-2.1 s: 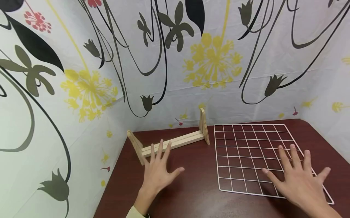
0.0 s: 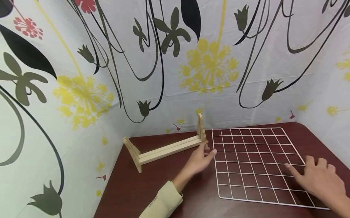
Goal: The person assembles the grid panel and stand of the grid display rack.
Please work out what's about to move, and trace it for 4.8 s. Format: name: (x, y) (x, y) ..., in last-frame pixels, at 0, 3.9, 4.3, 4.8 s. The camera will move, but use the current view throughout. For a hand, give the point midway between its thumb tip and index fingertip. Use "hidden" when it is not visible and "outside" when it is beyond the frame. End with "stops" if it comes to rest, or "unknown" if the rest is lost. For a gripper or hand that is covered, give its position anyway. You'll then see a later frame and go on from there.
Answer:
white wire grid panel: (259, 161) (262, 162) (254, 158) (236, 149)
left hand: (215, 145) (214, 148) (206, 146) (189, 142)
right hand: (302, 165) (318, 169) (314, 167) (298, 160)

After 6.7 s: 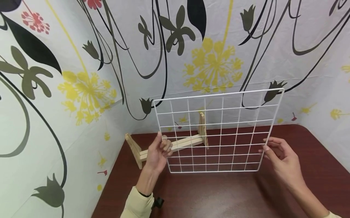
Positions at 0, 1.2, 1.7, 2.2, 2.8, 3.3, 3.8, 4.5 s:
white wire grid panel: (214, 134) (212, 125) (214, 125) (220, 122) (226, 124) (227, 128) (234, 127) (236, 127)
left hand: (163, 140) (163, 138) (163, 135) (164, 135) (167, 135) (169, 136) (156, 131) (110, 134)
right hand: (268, 144) (239, 144) (218, 128) (211, 125) (214, 121) (216, 125) (223, 124) (224, 124)

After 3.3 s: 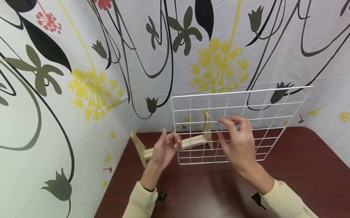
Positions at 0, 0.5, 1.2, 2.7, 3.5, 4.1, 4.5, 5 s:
white wire grid panel: (233, 128) (240, 128) (242, 128) (244, 131) (248, 130) (253, 128) (247, 114) (241, 102)
wooden rack stand: (180, 145) (180, 145) (180, 145) (186, 145) (204, 143) (210, 142) stops
left hand: (174, 135) (161, 130) (117, 132) (150, 130) (170, 124) (176, 122) stops
right hand: (222, 125) (229, 124) (230, 125) (232, 127) (234, 126) (238, 123) (234, 111) (228, 98)

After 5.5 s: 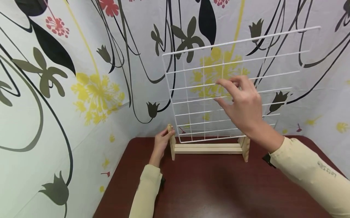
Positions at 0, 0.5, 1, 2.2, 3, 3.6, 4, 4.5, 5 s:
white wire grid panel: (228, 96) (224, 83) (221, 81) (217, 84) (213, 87) (213, 88) (212, 89) (212, 94) (209, 97)
left hand: (176, 128) (176, 129) (176, 128) (177, 128) (177, 129) (169, 109) (166, 85) (169, 83) (169, 85)
right hand: (220, 90) (212, 76) (208, 74) (203, 77) (201, 80) (200, 81) (200, 82) (200, 87) (198, 91)

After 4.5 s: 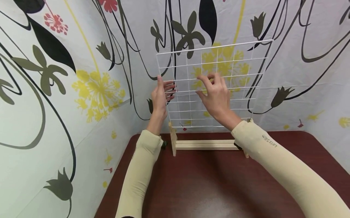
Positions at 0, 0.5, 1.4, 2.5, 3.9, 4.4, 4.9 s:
white wire grid panel: (212, 90) (210, 94) (211, 95) (210, 102) (210, 111) (210, 114) (210, 115)
left hand: (169, 80) (170, 82) (169, 83) (170, 90) (172, 101) (173, 105) (173, 109)
right hand: (200, 84) (199, 87) (275, 49) (263, 73) (257, 86) (256, 90) (255, 94)

